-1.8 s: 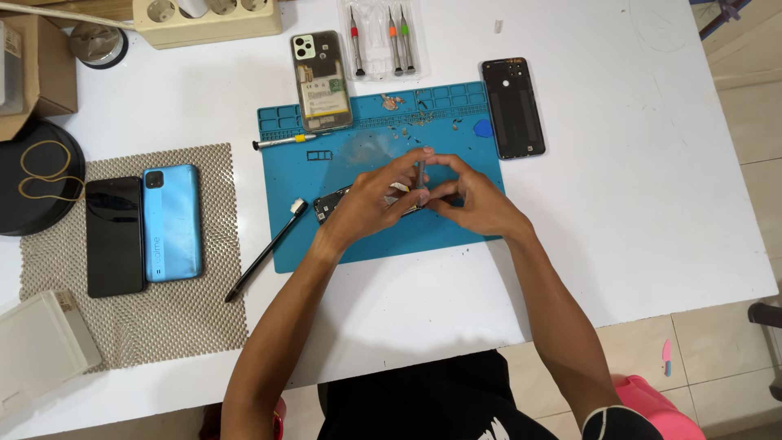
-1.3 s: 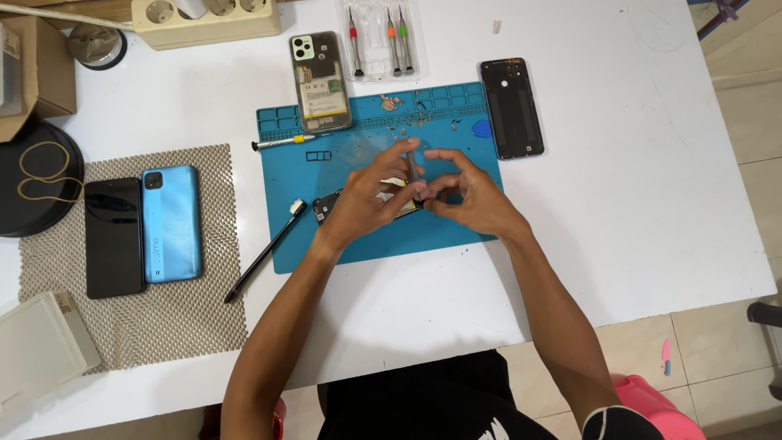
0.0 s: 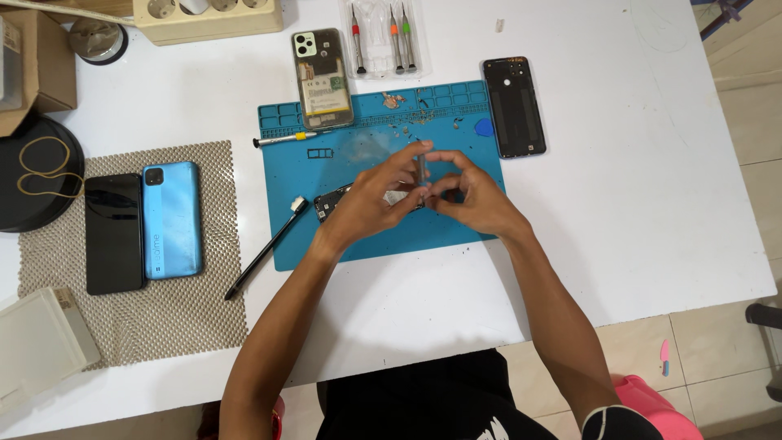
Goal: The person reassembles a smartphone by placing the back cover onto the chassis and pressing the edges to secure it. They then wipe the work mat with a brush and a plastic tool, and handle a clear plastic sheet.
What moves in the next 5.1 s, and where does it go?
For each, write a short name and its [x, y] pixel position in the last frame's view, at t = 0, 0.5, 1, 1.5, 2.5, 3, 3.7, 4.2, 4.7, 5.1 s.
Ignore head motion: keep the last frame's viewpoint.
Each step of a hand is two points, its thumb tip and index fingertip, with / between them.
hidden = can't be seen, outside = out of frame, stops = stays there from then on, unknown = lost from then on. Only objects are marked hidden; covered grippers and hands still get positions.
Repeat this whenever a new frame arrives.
silver precision screwdriver with blue band: [422, 171] [419, 174] [397, 152] [396, 151] [406, 160] [417, 171] [419, 180] stops
left hand: [426, 196]/[429, 144] [422, 196]/[426, 148] [408, 174]/[383, 118] [405, 174]/[380, 117] [420, 179]/[402, 126] [420, 195]/[421, 145] [421, 202]/[427, 156] stops
right hand: [432, 204]/[429, 160] [427, 214]/[423, 162] [420, 203]/[422, 188] [423, 192]/[425, 189] [423, 191]/[425, 189] [436, 206]/[422, 201] [443, 208]/[423, 210] [445, 208]/[425, 210] [440, 214]/[430, 209] [433, 216]/[428, 206]

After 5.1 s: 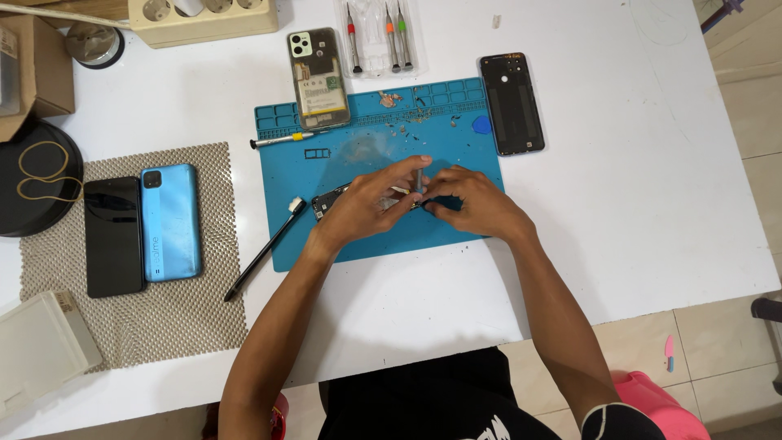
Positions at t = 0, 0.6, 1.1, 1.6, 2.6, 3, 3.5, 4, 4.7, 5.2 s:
left hand: [416, 200]/[427, 157] [416, 199]/[425, 154] [414, 199]/[423, 153] [416, 198]/[422, 151] [414, 196]/[418, 147] [414, 195]/[417, 146] [414, 194]/[415, 145] [415, 194]/[416, 145] [417, 202]/[434, 163] [422, 208]/[439, 166]
right hand: [432, 213]/[427, 204] [433, 212]/[426, 207] [432, 212]/[426, 205] [432, 212]/[428, 205] [431, 212]/[426, 205] [430, 211]/[426, 205] [430, 210]/[426, 205] [430, 210]/[426, 205] [431, 211]/[431, 201] [430, 205]/[430, 173]

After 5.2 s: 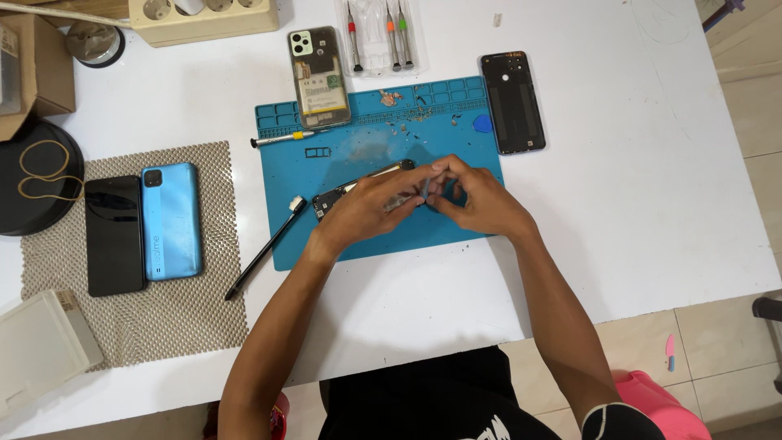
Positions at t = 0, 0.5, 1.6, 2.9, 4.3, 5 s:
right hand: [430, 204]/[430, 172] [430, 207]/[431, 187] [429, 207]/[430, 193] [425, 207]/[428, 177] [420, 205]/[423, 157] [417, 210]/[421, 159]

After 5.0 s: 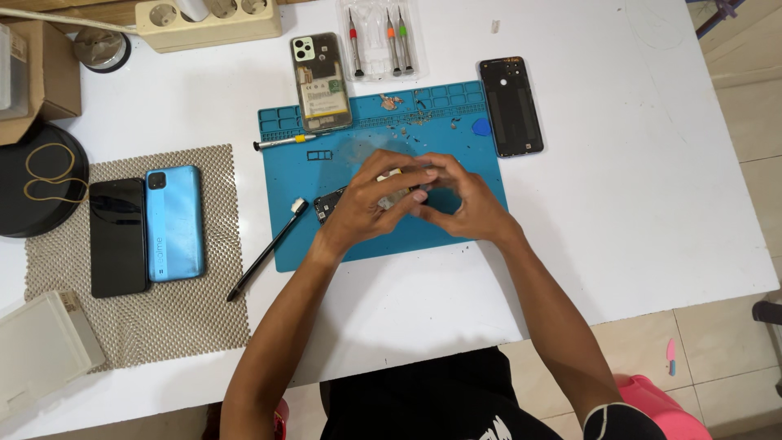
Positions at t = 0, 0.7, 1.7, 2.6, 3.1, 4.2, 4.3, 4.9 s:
silver precision screwdriver with blue band: [425, 186] [426, 183] [469, 132] [445, 116] [438, 115] stops
black phone chassis with exposed battery: [369, 197] [371, 197] [371, 205] [371, 205] [371, 205] [377, 213] [378, 212] [394, 172]
left hand: [424, 199]/[432, 178] [423, 200]/[428, 174] [408, 189]/[390, 122] [373, 173]/[371, 137] [346, 197]/[345, 166] [349, 230]/[341, 188] [349, 232]/[339, 189] [367, 159]/[357, 133]
right hand: [417, 213]/[420, 163] [416, 213]/[418, 171] [458, 150]/[473, 138] [438, 132]/[449, 124] [412, 228]/[394, 145] [417, 244]/[388, 186] [419, 245]/[389, 185] [415, 175]/[416, 166]

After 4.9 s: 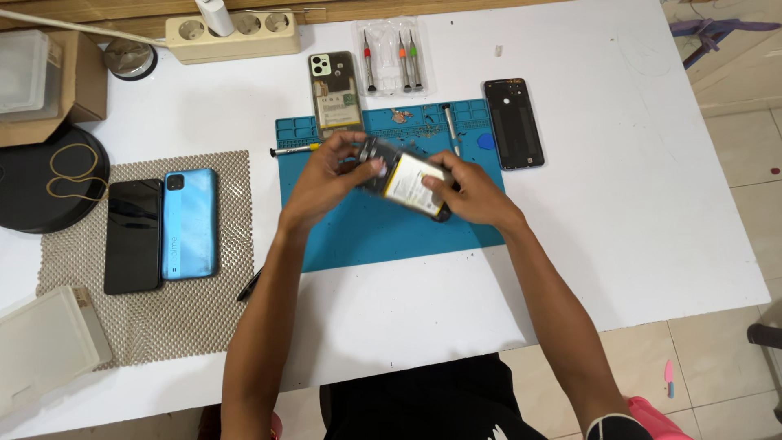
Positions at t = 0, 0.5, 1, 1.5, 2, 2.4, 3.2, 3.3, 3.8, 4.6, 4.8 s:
black phone chassis with exposed battery: [404, 177] [403, 153] [410, 162] [414, 156] [400, 150] [398, 150] [399, 156] [399, 155] [399, 155] [401, 150] [406, 153]
backless gray phone with pale green camera block: [336, 95] [336, 95] [336, 95] [338, 105] [329, 71] [308, 80] [220, 204] [229, 202] [231, 203] [237, 208] [237, 208]
left hand: [380, 165]/[371, 142] [395, 172]/[395, 142] [398, 178]/[399, 151] [350, 124]/[319, 118] [356, 100]/[313, 87] [309, 95]/[291, 88] [228, 224]/[203, 213] [232, 223]/[200, 208] [259, 225]/[195, 208] [273, 206]/[229, 191] [381, 170]/[364, 145]
right hand: [423, 182]/[424, 175] [419, 168]/[417, 160] [420, 170]/[419, 166] [419, 154]/[423, 154] [403, 149]/[408, 146] [405, 150]/[411, 146] [406, 153]/[412, 150] [407, 153]/[413, 149] [406, 153]/[412, 151] [409, 151]/[412, 148] [414, 152]/[414, 149]

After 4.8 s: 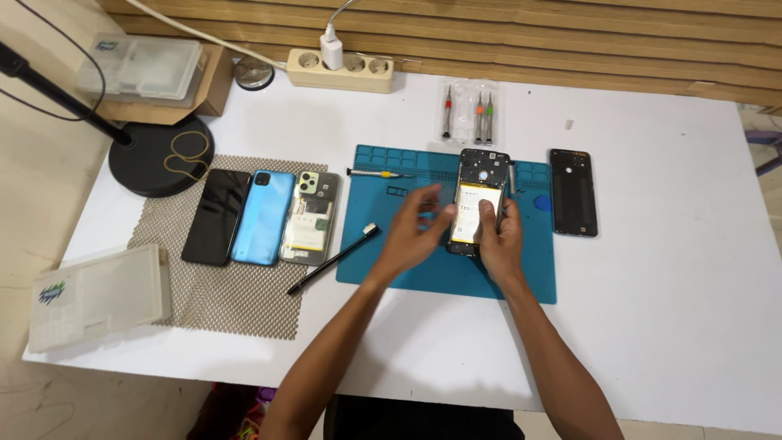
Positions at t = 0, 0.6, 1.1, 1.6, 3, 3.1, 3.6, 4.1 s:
black phone chassis with exposed battery: [478, 203] [473, 207] [465, 211] [453, 212] stops
phone back cover, black inside and lavender-blue outside: [573, 192] [576, 188] [586, 198] [541, 182] [497, 188] [477, 199] [454, 207] [456, 207]
left hand: [454, 212]/[441, 188] [472, 205]/[475, 184] [440, 191]/[483, 189] [417, 186]/[473, 190] [408, 198]/[472, 195] [412, 201]/[473, 198] [420, 204]/[471, 196] [450, 201]/[482, 196]
right hand: [484, 204]/[483, 202] [552, 192]/[570, 184] [576, 211]/[597, 208] [547, 198]/[535, 187] [506, 216]/[510, 197] [482, 224]/[487, 205] [450, 239]/[450, 214] [462, 238]/[455, 218]

